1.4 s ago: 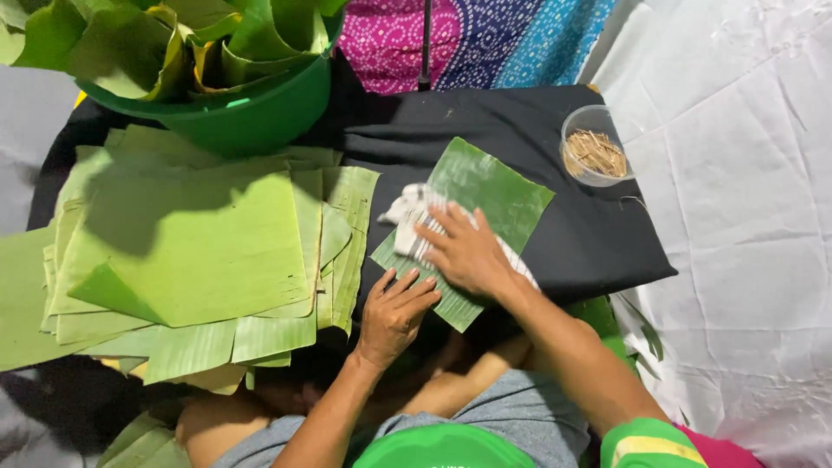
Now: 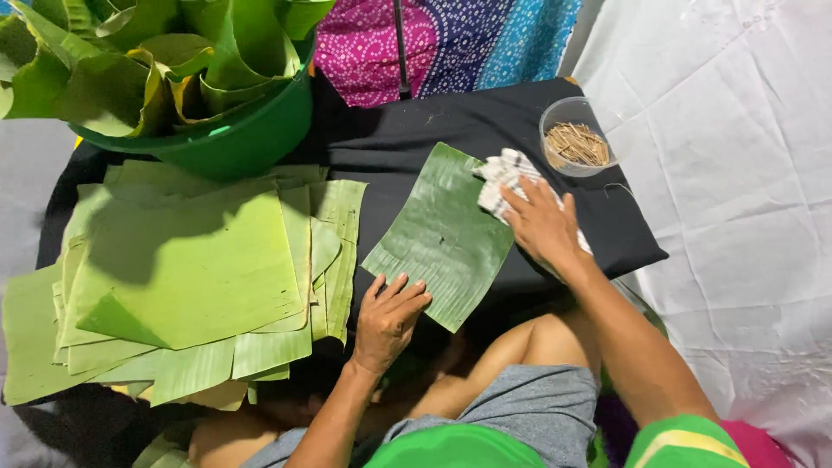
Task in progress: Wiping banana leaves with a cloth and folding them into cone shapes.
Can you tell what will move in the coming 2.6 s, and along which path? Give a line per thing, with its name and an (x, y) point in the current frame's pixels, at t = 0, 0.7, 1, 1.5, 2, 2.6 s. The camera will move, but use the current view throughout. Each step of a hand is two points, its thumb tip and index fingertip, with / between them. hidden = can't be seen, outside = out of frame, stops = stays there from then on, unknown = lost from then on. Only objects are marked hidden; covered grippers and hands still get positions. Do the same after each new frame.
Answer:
rectangular green banana leaf: (442, 238) (418, 207) (450, 238) (452, 238) (430, 246) (425, 254)
white checkered cloth: (526, 198) (581, 234) (547, 253) stops
left hand: (420, 299)/(431, 295) (318, 222)/(314, 218) (371, 231)/(357, 218) (422, 260)/(420, 234) (411, 239)/(412, 218) (411, 209)/(438, 202)
right hand: (507, 214)/(503, 190) (559, 204)/(553, 196) (539, 217)/(548, 194) (512, 225)/(522, 195) (487, 250)/(468, 252) (480, 271)/(469, 265)

